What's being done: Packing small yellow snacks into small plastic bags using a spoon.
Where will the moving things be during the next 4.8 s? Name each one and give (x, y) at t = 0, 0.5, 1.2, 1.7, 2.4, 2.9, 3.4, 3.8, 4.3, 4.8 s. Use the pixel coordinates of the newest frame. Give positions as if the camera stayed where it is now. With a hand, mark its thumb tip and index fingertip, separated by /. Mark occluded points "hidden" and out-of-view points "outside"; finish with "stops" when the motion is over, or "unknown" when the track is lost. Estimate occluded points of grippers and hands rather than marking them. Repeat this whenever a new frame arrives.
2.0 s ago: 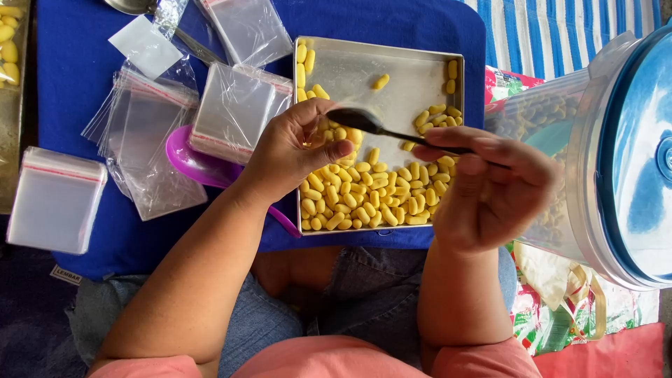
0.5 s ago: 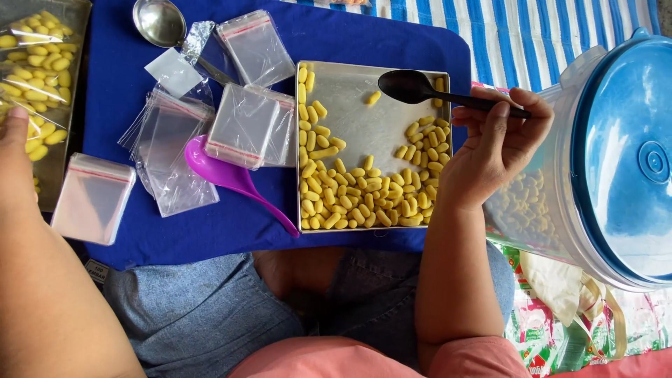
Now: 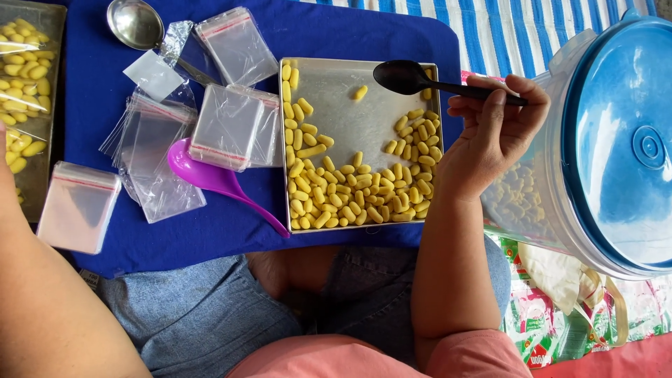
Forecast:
black plastic spoon: (445, 87) (442, 89) (439, 89) (438, 89) (445, 100) (378, 140) (364, 142) (362, 146) (369, 144) (360, 143)
small clear plastic bag: (80, 207) (80, 207) (130, 110) (129, 112) (212, 85) (299, 131) stops
right hand: (502, 92)/(515, 84) (497, 93)/(507, 85) (494, 94)/(505, 85) (492, 93)/(503, 84) (477, 95)/(483, 87) (343, 140)/(337, 129) (335, 135)/(326, 131) (334, 138)/(327, 139) (346, 136)/(333, 132) (338, 139)/(329, 135)

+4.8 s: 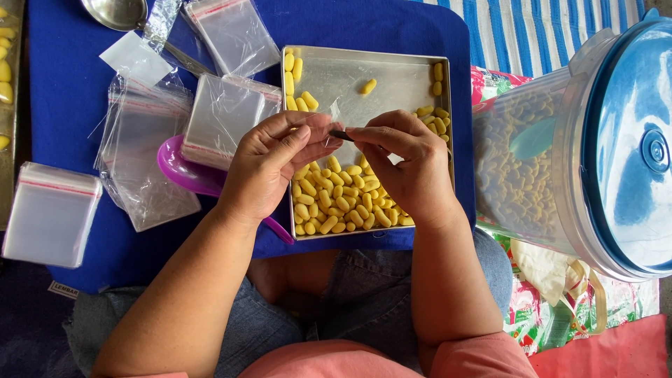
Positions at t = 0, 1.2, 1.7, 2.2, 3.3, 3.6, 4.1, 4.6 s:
black plastic spoon: (386, 145) (357, 148) (349, 164) (369, 151) (359, 120) (357, 125) (390, 112) (400, 116)
small clear plastic bag: (318, 130) (329, 151) (323, 152) (312, 137) (277, 110) (279, 113) (286, 119) (305, 133)
left hand: (304, 128)/(321, 117) (319, 135)/(340, 123) (317, 135)/(327, 131) (318, 135)/(307, 127) (276, 106)/(263, 102) (278, 104)/(264, 103) (289, 111)/(274, 109) (307, 133)/(303, 126)
right hand: (361, 139)/(352, 135) (360, 149)/(355, 132) (348, 158)/(347, 149) (369, 149)/(367, 143) (370, 113)/(382, 97) (378, 106)/(377, 106) (427, 96)/(430, 84) (443, 96)/(447, 81)

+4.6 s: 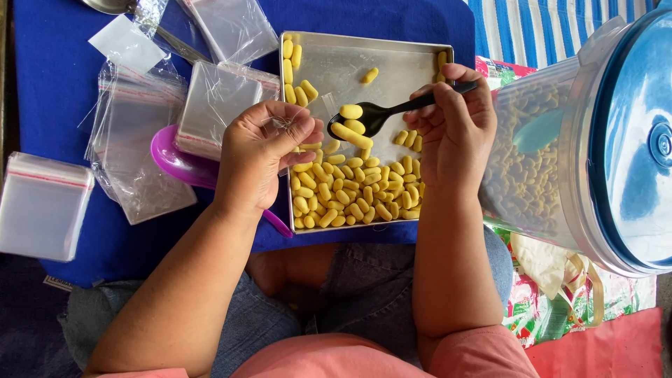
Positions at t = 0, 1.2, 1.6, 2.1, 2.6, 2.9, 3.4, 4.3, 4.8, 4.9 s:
black plastic spoon: (401, 107) (407, 120) (462, 100) (404, 134) (398, 129) (441, 104) (403, 112) (403, 125) (387, 107) (373, 114)
small clear plastic bag: (304, 124) (318, 133) (308, 114) (308, 101) (317, 103) (321, 116) (324, 127) (319, 125) (289, 99) (292, 99)
left hand: (306, 123)/(302, 116) (306, 129)/(313, 109) (293, 119)/(299, 95) (293, 118)/(295, 79) (302, 122)/(303, 93) (315, 131)/(314, 103) (315, 137)/(322, 105) (314, 139)/(320, 102) (277, 113)/(281, 78) (279, 114)/(283, 79)
right hand: (446, 87)/(451, 71) (453, 111)/(480, 95) (495, 80)/(522, 55) (421, 108)/(425, 97) (425, 103)/(426, 91) (488, 87)/(498, 69) (438, 106)/(469, 95) (434, 126)/(464, 125) (419, 95)/(428, 90) (404, 99)/(412, 96)

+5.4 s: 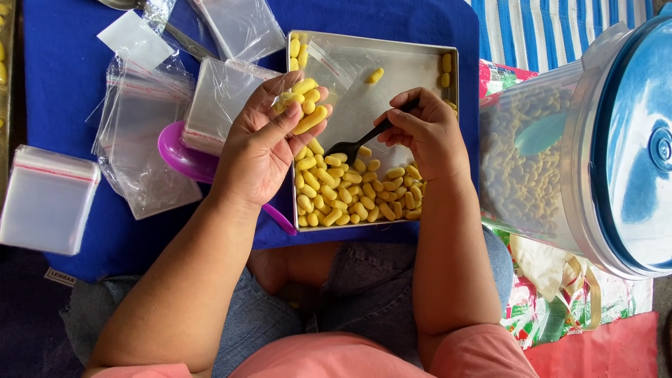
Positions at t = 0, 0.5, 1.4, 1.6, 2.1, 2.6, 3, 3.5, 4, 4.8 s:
black plastic spoon: (373, 133) (421, 105) (446, 116) (431, 125) (428, 132) (412, 148) (448, 142) (420, 139) (495, 92) (510, 91)
small clear plastic bag: (307, 99) (316, 104) (335, 119) (331, 117) (330, 124) (334, 132) (335, 129) (334, 133) (334, 129) hidden
left hand: (294, 112)/(297, 78) (303, 118)/(308, 83) (329, 154)/(329, 104) (334, 157)/(326, 103) (339, 163)/(328, 111) (342, 163)/(338, 112) (342, 164)/(338, 110) (343, 165)/(340, 125) (332, 157)/(332, 113) unknown
right hand: (393, 112)/(396, 103) (462, 90)/(467, 80) (500, 137)/(537, 133) (480, 137)/(517, 135) (480, 154)/(518, 154) (455, 163)/(494, 154) (509, 156)/(561, 154) (470, 152)/(511, 145) (551, 102)/(580, 96) (565, 97)/(583, 91)

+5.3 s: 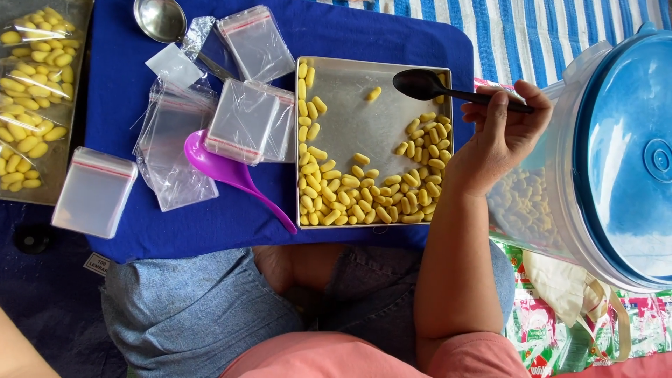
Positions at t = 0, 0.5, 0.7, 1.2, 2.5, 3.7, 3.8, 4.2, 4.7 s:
black plastic spoon: (461, 94) (461, 92) (458, 91) (463, 90) (377, 137) (382, 149) (382, 151) (376, 153) (363, 162)
small clear plastic bag: (94, 192) (94, 192) (94, 192) (145, 100) (317, 132) (316, 141) (319, 139) (323, 145) (332, 153)
right hand: (505, 93)/(520, 87) (506, 92)/(523, 85) (502, 90)/(519, 83) (509, 90)/(522, 83) (376, 147)/(356, 113) (374, 153)/(371, 143) (375, 157)/(368, 145) (363, 157)/(359, 146) (365, 168)/(352, 151)

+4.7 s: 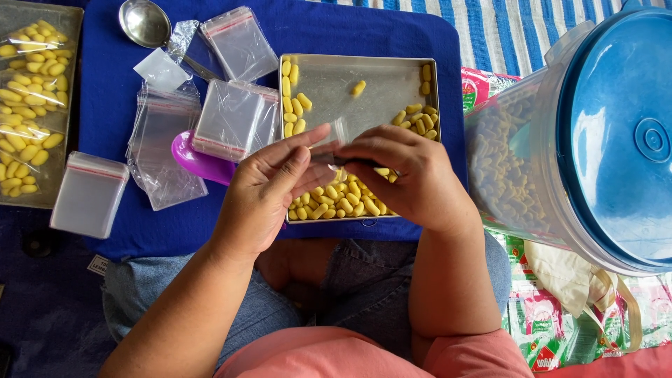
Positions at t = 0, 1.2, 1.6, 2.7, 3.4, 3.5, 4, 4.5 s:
black plastic spoon: (352, 161) (421, 111) (475, 96) (462, 101) (371, 142) (366, 144) (400, 122) (388, 114)
small clear plastic bag: (320, 152) (295, 130) (291, 114) (272, 118) (273, 119) (274, 120) (282, 124) (290, 133)
left hand: (304, 155)/(323, 130) (283, 127)/(288, 128) (286, 103)/(288, 105) (266, 112)/(261, 105) (266, 116)/(261, 108) (266, 115)/(261, 108) (276, 120)/(271, 115) (288, 128)/(282, 122)
right hand: (355, 167)/(340, 150) (419, 115)/(408, 97) (483, 89)/(491, 84) (476, 94)/(496, 82) (386, 122)/(396, 103) (378, 125)/(387, 107) (431, 103)/(448, 87) (426, 98)/(446, 85)

